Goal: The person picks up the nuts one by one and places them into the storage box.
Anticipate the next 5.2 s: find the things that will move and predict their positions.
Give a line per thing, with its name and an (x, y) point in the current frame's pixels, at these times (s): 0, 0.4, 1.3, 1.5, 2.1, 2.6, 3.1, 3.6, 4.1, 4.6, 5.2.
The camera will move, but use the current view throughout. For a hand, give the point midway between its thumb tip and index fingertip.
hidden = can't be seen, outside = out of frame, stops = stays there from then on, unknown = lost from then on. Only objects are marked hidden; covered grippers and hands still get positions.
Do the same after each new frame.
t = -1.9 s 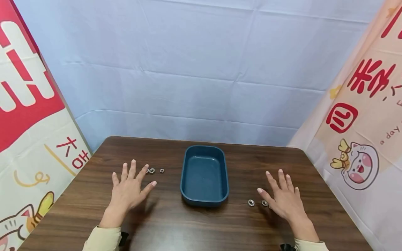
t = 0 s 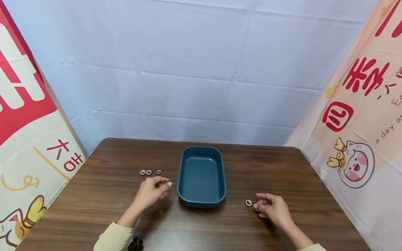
silver hex nut: (249, 203) (249, 203) (247, 202) (244, 201) (245, 193) (243, 193) (241, 187) (236, 183) (229, 173) (218, 163) (207, 158)
left hand: (176, 182) (182, 183) (184, 185) (184, 185) (185, 186) stops
right hand: (260, 200) (256, 201) (249, 204) (247, 202) (248, 195) (247, 196) (245, 190) (240, 185) (233, 175) (223, 166) (211, 160)

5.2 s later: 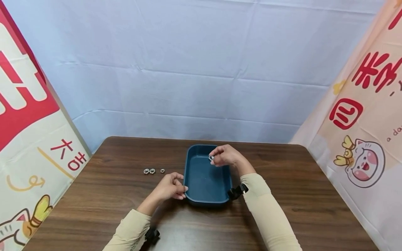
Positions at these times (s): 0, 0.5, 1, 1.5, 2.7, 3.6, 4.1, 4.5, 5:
silver hex nut: (211, 158) (205, 158) (199, 160) (197, 161) stops
right hand: (215, 159) (210, 159) (203, 162) (202, 162) (197, 163) (200, 170) (210, 172) (221, 175) (232, 180)

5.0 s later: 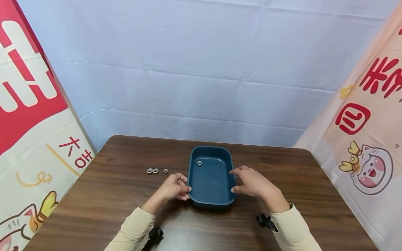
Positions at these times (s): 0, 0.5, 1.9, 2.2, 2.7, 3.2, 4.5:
silver hex nut: (270, 205) (270, 205) (270, 205) (270, 205) (270, 204) (270, 203) (271, 191)
right hand: (235, 181) (248, 191) (269, 191) (273, 194) (273, 202) (272, 205) (272, 191)

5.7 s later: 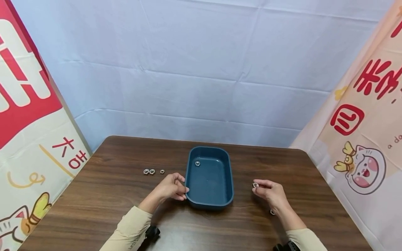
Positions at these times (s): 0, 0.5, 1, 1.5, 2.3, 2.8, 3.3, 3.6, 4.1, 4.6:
silver hex nut: (256, 185) (248, 180) (241, 175) (236, 171) (227, 162) (219, 159) (209, 159) (207, 160) (206, 163) (203, 165)
right hand: (258, 184) (250, 180) (245, 175) (241, 171) (231, 163) (223, 160) (214, 160) (212, 161) (210, 161) (207, 164)

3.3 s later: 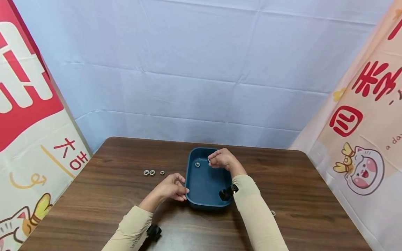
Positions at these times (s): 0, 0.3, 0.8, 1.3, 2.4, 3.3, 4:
silver hex nut: (209, 160) (207, 161) (206, 164) (203, 166) hidden (203, 165) (203, 165)
right hand: (214, 161) (212, 162) (210, 162) (207, 165) (201, 163) (218, 172) (237, 182)

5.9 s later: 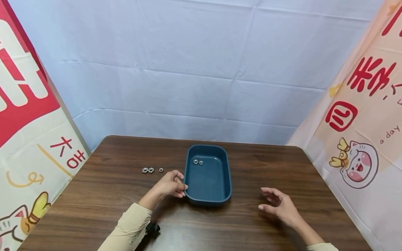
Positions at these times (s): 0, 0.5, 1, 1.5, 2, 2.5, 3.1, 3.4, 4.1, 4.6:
silver hex nut: (270, 207) (270, 207) (270, 207) (269, 207) (271, 203) (272, 197) (267, 189) (259, 182) (246, 169) (238, 160)
right hand: (265, 197) (279, 202) (276, 207) (273, 208) (274, 205) (274, 196) (269, 189) (262, 182) (250, 170) (241, 161)

